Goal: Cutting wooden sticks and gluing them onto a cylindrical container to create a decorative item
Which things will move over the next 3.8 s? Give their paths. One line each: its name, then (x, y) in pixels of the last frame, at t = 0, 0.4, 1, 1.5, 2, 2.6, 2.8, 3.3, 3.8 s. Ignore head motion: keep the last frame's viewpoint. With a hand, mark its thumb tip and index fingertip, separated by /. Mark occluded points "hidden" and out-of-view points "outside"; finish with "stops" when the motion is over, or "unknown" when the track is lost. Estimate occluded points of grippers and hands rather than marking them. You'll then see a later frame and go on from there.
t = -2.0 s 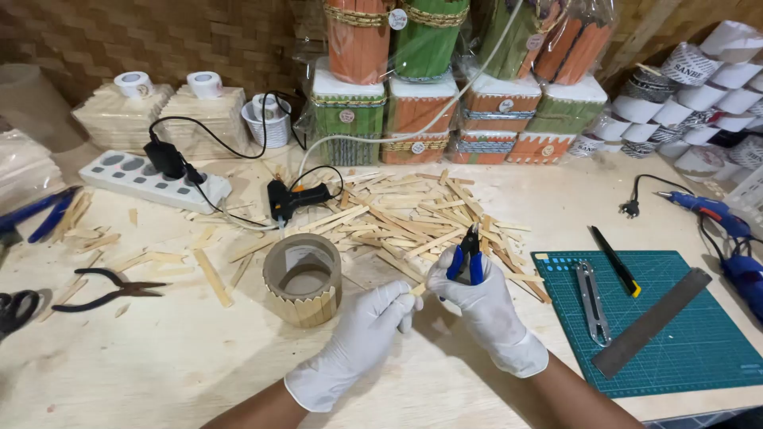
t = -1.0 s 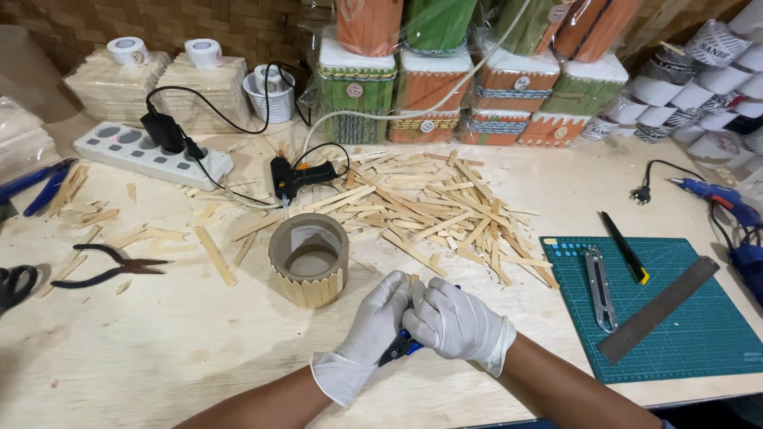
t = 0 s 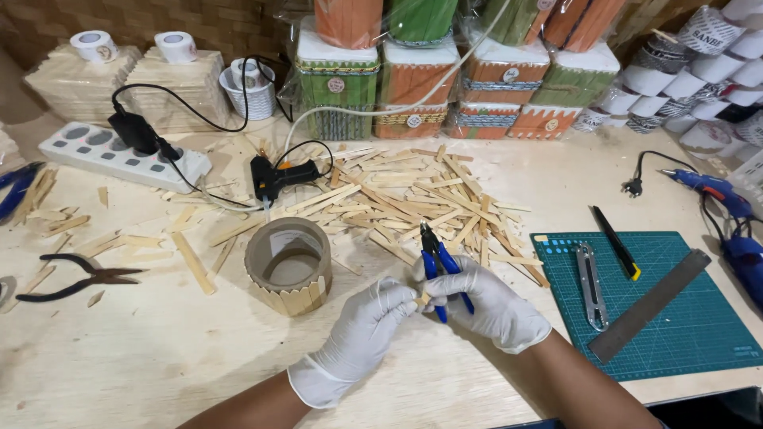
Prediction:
blue-handled flush cutters: (438, 260) (434, 272) (447, 289) (463, 224) (439, 260) (431, 268) (434, 272) (432, 271) (428, 279)
flat wooden craft stick: (422, 299) (412, 289) (413, 289) (400, 282) (393, 277) stops
left hand: (415, 305)/(422, 301) (407, 295)/(411, 292) (406, 289)/(412, 296) (399, 287)/(412, 291) (394, 283)/(402, 284) (387, 277)/(393, 286) (386, 279)/(397, 279) (386, 278)/(388, 293) (387, 280)/(397, 286)
right hand: (422, 289)/(418, 277) (409, 292)/(427, 290) (419, 282)/(421, 285) (439, 232)/(443, 231) (429, 271)/(418, 239) (425, 283)/(431, 271) (426, 281)/(442, 275) (425, 282)/(423, 288) (421, 288)/(433, 297)

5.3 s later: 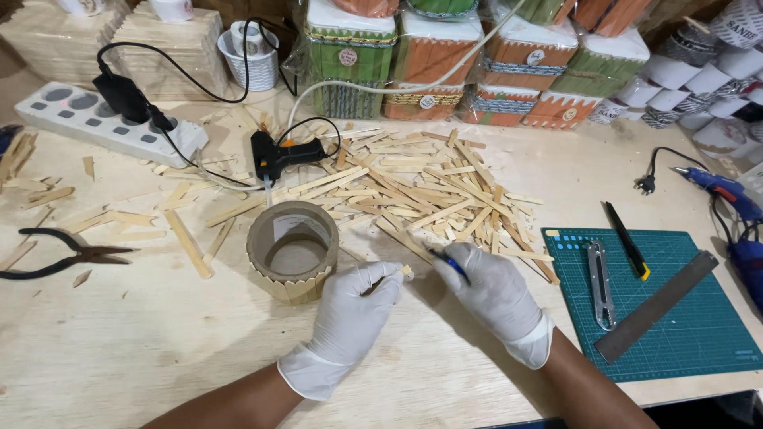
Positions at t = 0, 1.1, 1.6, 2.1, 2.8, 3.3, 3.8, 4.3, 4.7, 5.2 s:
blue-handled flush cutters: (451, 262) (439, 260) (461, 239) (464, 240) (425, 259) (421, 267) (424, 273) stops
flat wooden craft stick: (402, 272) (388, 258) (396, 267) (397, 255) (383, 247) (391, 252) stops
left hand: (397, 278)/(403, 266) (384, 258)/(409, 254) (388, 259)/(419, 285) (392, 264)/(407, 270) (378, 260)/(395, 264) (387, 269)/(393, 258) (389, 270)/(397, 262) stops
right hand: (437, 266)/(445, 263) (426, 266)/(425, 284) (454, 254)/(434, 227) (453, 252)/(438, 256) (431, 276)/(426, 291) (427, 284)/(416, 260) stops

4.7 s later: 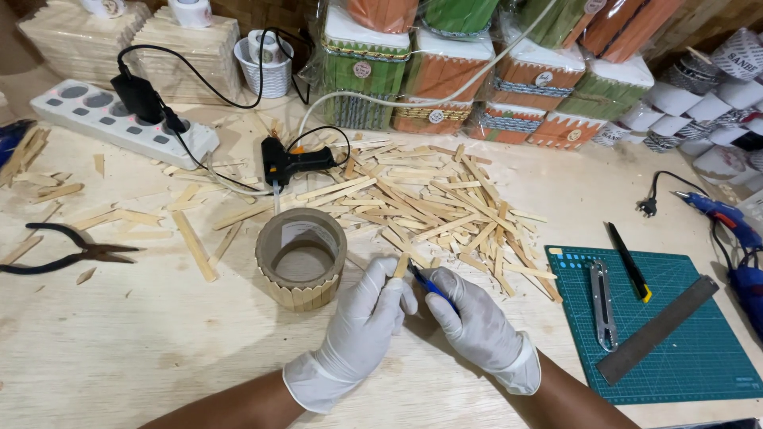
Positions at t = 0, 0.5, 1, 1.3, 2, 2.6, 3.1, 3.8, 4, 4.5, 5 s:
flat wooden craft stick: (401, 267) (400, 266) (400, 266) (401, 265) (404, 272) (402, 269) (403, 267) (404, 270) (405, 271) (410, 279) (404, 269)
left hand: (399, 282)/(407, 276) (397, 281)/(408, 275) (398, 281)/(407, 278) (396, 282)/(410, 280) (403, 285)/(412, 280) (400, 280)/(412, 277) (401, 279)/(410, 282) (403, 283)/(411, 278) (405, 287)/(415, 281) (411, 296)/(416, 287) (403, 283)/(411, 284)
right hand: (429, 300)/(418, 271) (429, 298)/(421, 269) (431, 299)/(419, 268) (428, 299)/(420, 271) (427, 298)/(428, 295) (429, 301)/(417, 266) (432, 295)/(420, 267) (428, 294)/(421, 278) (427, 294)/(424, 283) (422, 294)/(426, 296) (428, 297)/(422, 273)

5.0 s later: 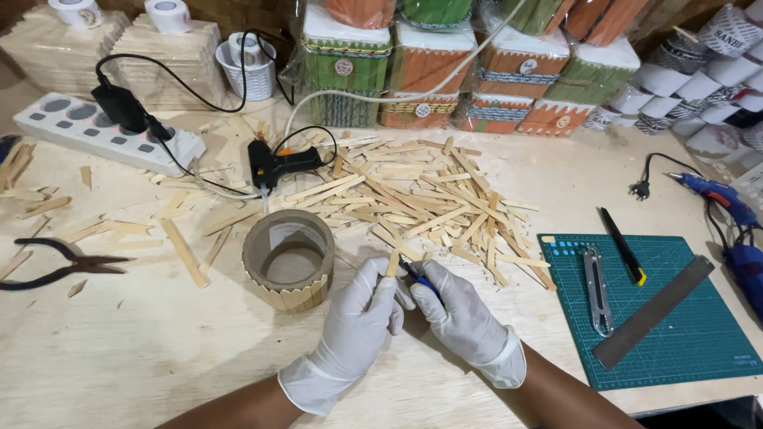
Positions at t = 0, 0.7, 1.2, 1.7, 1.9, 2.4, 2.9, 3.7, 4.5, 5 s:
blue-handled flush cutters: (422, 280) (424, 280) (430, 286) (430, 267) (429, 265) (424, 281) stops
right hand: (418, 291)/(412, 268) (421, 292)/(409, 274) (417, 290)/(426, 291) (432, 268)/(422, 286) (421, 276)/(419, 260) (417, 290)/(422, 288) (415, 292)/(418, 286) (414, 292)/(419, 292) (415, 291)/(415, 270) (419, 290)/(426, 286)

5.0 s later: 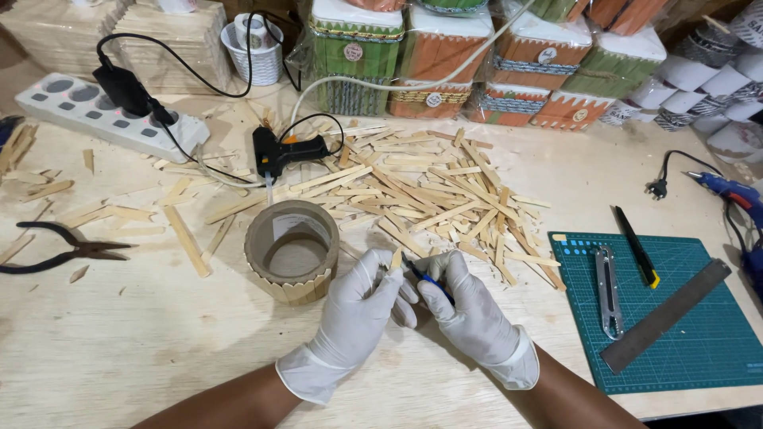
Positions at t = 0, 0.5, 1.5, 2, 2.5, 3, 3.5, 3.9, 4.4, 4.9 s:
blue-handled flush cutters: (427, 279) (429, 280) (435, 284) (453, 251) (429, 292) (423, 291) stops
flat wooden craft stick: (396, 261) (397, 265) (405, 269) (393, 274) (401, 273) (408, 268) (410, 267) (199, 190) (166, 171) (204, 163)
left hand: (403, 272)/(404, 273) (405, 276)/(407, 281) (409, 281)/(415, 288) (388, 257)/(417, 267) (396, 267)/(399, 264) (396, 264)/(397, 247) (418, 273)/(418, 267) (229, 227)/(270, 224) (177, 197)/(191, 198) (213, 188)/(219, 182)
right hand: (427, 287)/(433, 283) (426, 286)/(436, 282) (420, 285)/(429, 295) (436, 256)/(442, 254) (405, 325)/(420, 259) (411, 303)/(417, 302) (405, 306)/(416, 294) (420, 288)/(429, 281) (394, 249)/(398, 235) (310, 168)/(302, 129)

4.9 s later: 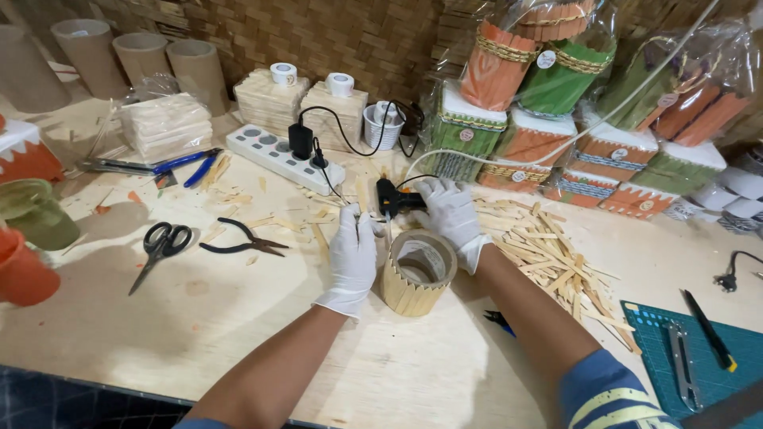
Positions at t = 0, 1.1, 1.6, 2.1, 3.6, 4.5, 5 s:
flat wooden craft stick: (362, 198) (397, 182) (463, 199) (469, 214) (419, 199) stops
black hot glue gun: (395, 198) (509, 190) (504, 184) (547, 164) (464, 205) stops
left hand: (364, 217)/(368, 213) (399, 197)/(404, 198) (456, 217)/(458, 215) (451, 232)/(454, 228) (415, 218)/(417, 213) stops
right hand: (414, 217)/(416, 186) (488, 204)/(487, 202) (492, 202)/(484, 207) (532, 183)/(520, 187) (452, 223)/(461, 250) (452, 223)/(461, 245) (451, 225)/(454, 246)

